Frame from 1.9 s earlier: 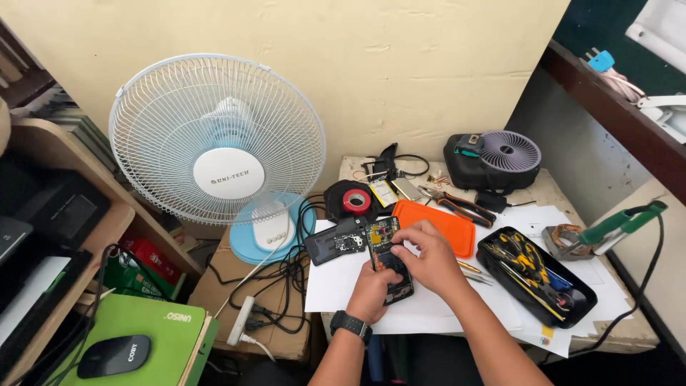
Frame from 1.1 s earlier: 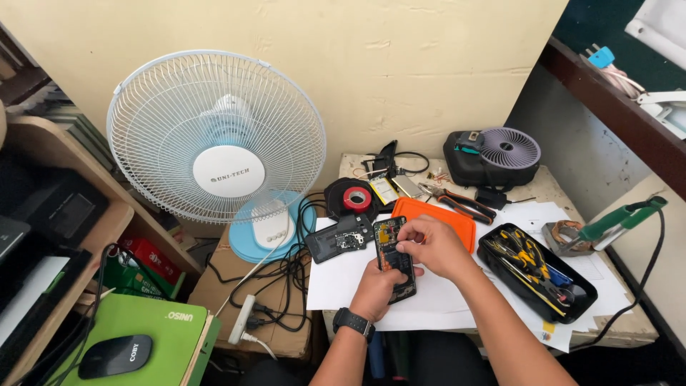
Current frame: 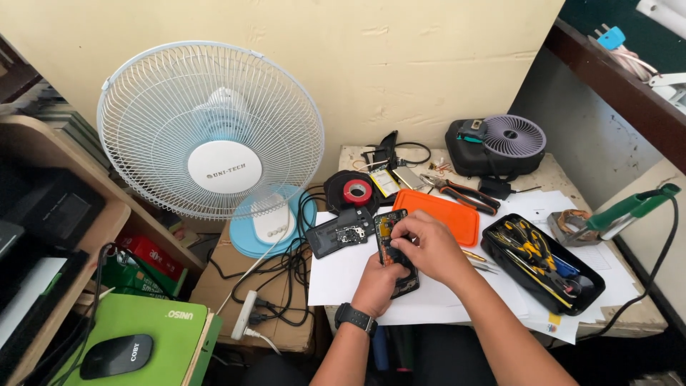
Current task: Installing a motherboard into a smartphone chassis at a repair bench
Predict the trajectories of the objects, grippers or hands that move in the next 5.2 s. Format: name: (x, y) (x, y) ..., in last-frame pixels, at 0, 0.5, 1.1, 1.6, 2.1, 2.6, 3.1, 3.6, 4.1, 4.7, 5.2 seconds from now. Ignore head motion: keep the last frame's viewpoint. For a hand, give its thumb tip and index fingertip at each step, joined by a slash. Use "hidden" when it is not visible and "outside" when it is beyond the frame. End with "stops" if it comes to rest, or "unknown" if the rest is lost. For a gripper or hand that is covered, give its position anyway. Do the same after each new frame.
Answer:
opened black smartphone with exposed motherboard: (396, 253) (396, 252) (399, 254) (400, 254) (400, 254) (402, 255) (406, 255) (408, 255) (415, 257) (420, 257) (421, 261)
left hand: (407, 272)/(408, 259) (417, 269)/(418, 251) (407, 272)/(407, 253) (407, 271)/(406, 253) (407, 271)/(407, 254) (413, 276)/(411, 254) (421, 277)/(413, 245) (423, 278)/(415, 246) (427, 280)/(424, 252) (403, 240)/(413, 240) (407, 245)/(415, 244)
right hand: (397, 244)/(395, 237) (405, 249)/(404, 230) (420, 261)/(418, 242) (420, 260)/(419, 243) (420, 260)/(418, 242) (435, 241)/(430, 225) (435, 232)/(426, 214) (440, 239)/(429, 226) (434, 238)/(436, 219) (427, 236)/(436, 212) (429, 241)/(438, 216)

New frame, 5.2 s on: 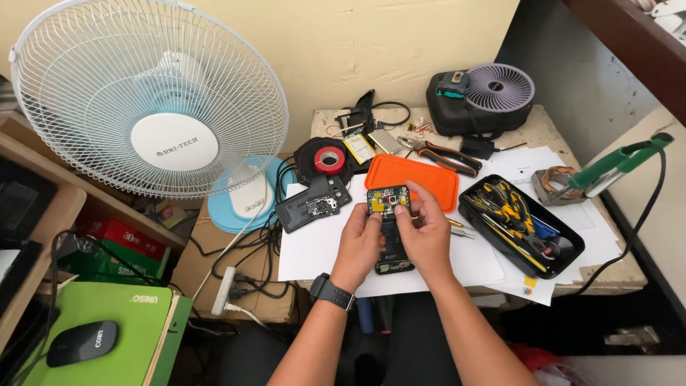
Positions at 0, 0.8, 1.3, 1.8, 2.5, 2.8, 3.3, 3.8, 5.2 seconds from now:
opened black smartphone with exposed motherboard: (391, 231) (392, 232) (392, 234) (393, 236) (389, 239) (385, 238) (383, 240) (374, 230) (377, 210)
left hand: (375, 215)/(385, 213) (382, 219)/(386, 211) (380, 219)/(384, 213) (391, 221)/(391, 208) (387, 226)/(386, 211) (381, 224)/(381, 210) (383, 226)/(385, 209) (372, 216)/(370, 202) (327, 214)/(339, 195)
right hand: (399, 209)/(409, 182) (402, 213)/(411, 183) (401, 217)/(411, 185) (402, 217)/(407, 186) (397, 221)/(404, 187) (389, 221)/(398, 186) (383, 225)/(393, 186) (384, 221)/(403, 186) (386, 221)/(370, 201)

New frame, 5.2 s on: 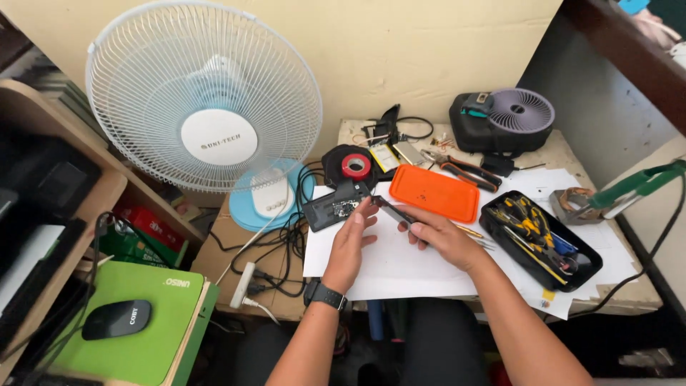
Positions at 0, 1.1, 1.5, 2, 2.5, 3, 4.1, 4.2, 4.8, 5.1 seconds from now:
opened black smartphone with exposed motherboard: (403, 217) (426, 215) stops
left hand: (357, 215)/(368, 199) (400, 257)/(403, 253) stops
right hand: (412, 226)/(396, 207) (439, 216)/(416, 220) stops

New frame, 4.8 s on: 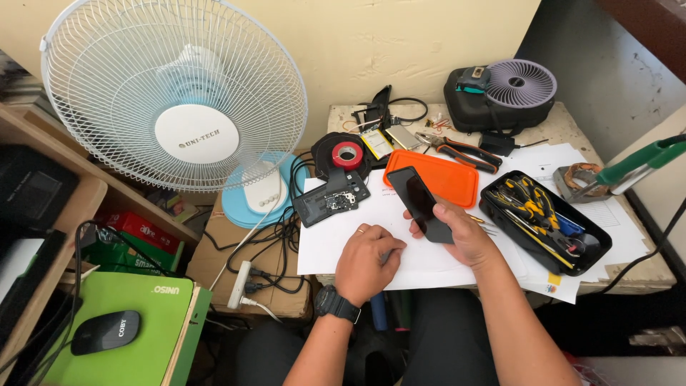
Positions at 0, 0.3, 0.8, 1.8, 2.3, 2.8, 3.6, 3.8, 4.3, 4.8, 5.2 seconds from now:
opened black smartphone with exposed motherboard: (420, 205) (420, 205) (408, 205) (391, 235) (392, 236) (393, 235) (392, 225) stops
left hand: (396, 250)/(402, 248) (396, 250)/(403, 248) (395, 246)/(399, 241) (363, 235)/(369, 229) (367, 239)/(371, 232) (367, 240)/(371, 233) (354, 230)/(352, 209) (354, 232)/(355, 210) (358, 236)/(356, 209) (363, 235)/(355, 206) (365, 235)/(357, 208)
right hand: (433, 206)/(410, 205) (433, 205)/(411, 206) (417, 211)/(403, 195) (414, 241)/(406, 231) (416, 242)/(410, 236) (416, 241)/(410, 235) (438, 226)/(422, 209) (435, 227)/(421, 202) (440, 229)/(423, 204) (438, 227)/(421, 204) (435, 227)/(429, 205)

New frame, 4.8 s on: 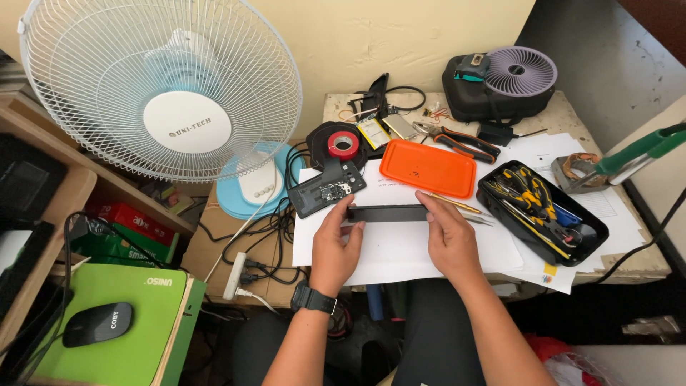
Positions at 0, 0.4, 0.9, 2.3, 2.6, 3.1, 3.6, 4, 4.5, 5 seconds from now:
left hand: (359, 225)/(351, 196) (361, 225)/(352, 198) (358, 231)/(353, 203) (391, 211)/(375, 181) (389, 207)/(378, 187) (381, 211)/(377, 187) stops
right hand: (434, 217)/(418, 194) (432, 217)/(426, 195) (427, 227)/(425, 224) (420, 236)/(419, 237) (409, 243)/(406, 241) (406, 246)/(403, 243) (405, 246)/(402, 243) (405, 246)/(402, 242) (401, 247)/(402, 234) (399, 247)/(397, 223)

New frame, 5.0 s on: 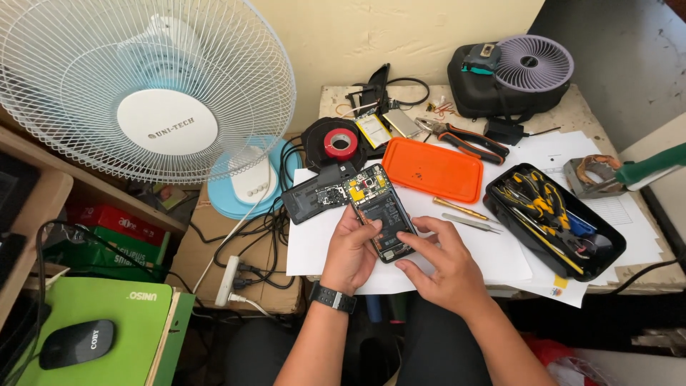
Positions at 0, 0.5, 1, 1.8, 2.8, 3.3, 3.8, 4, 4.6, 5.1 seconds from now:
opened black smartphone with exposed motherboard: (382, 213) (382, 213) (383, 214) (381, 214) (386, 215) (388, 216) (391, 219) (393, 221) stops
left hand: (383, 225)/(375, 194) (384, 224)/(376, 195) (384, 224)/(376, 195) (382, 221)/(375, 192) (388, 225)/(381, 194) (387, 226)/(382, 195) (394, 227)/(388, 199) (398, 229)/(393, 201) stops
right hand: (400, 260)/(399, 235) (397, 258)/(394, 223) (391, 276)/(398, 215) (400, 260)/(407, 237) (393, 269)/(394, 224) (393, 270)/(393, 220) (419, 225)/(416, 199) (405, 204)/(405, 193) (399, 206)/(395, 199) (399, 209)/(395, 202)

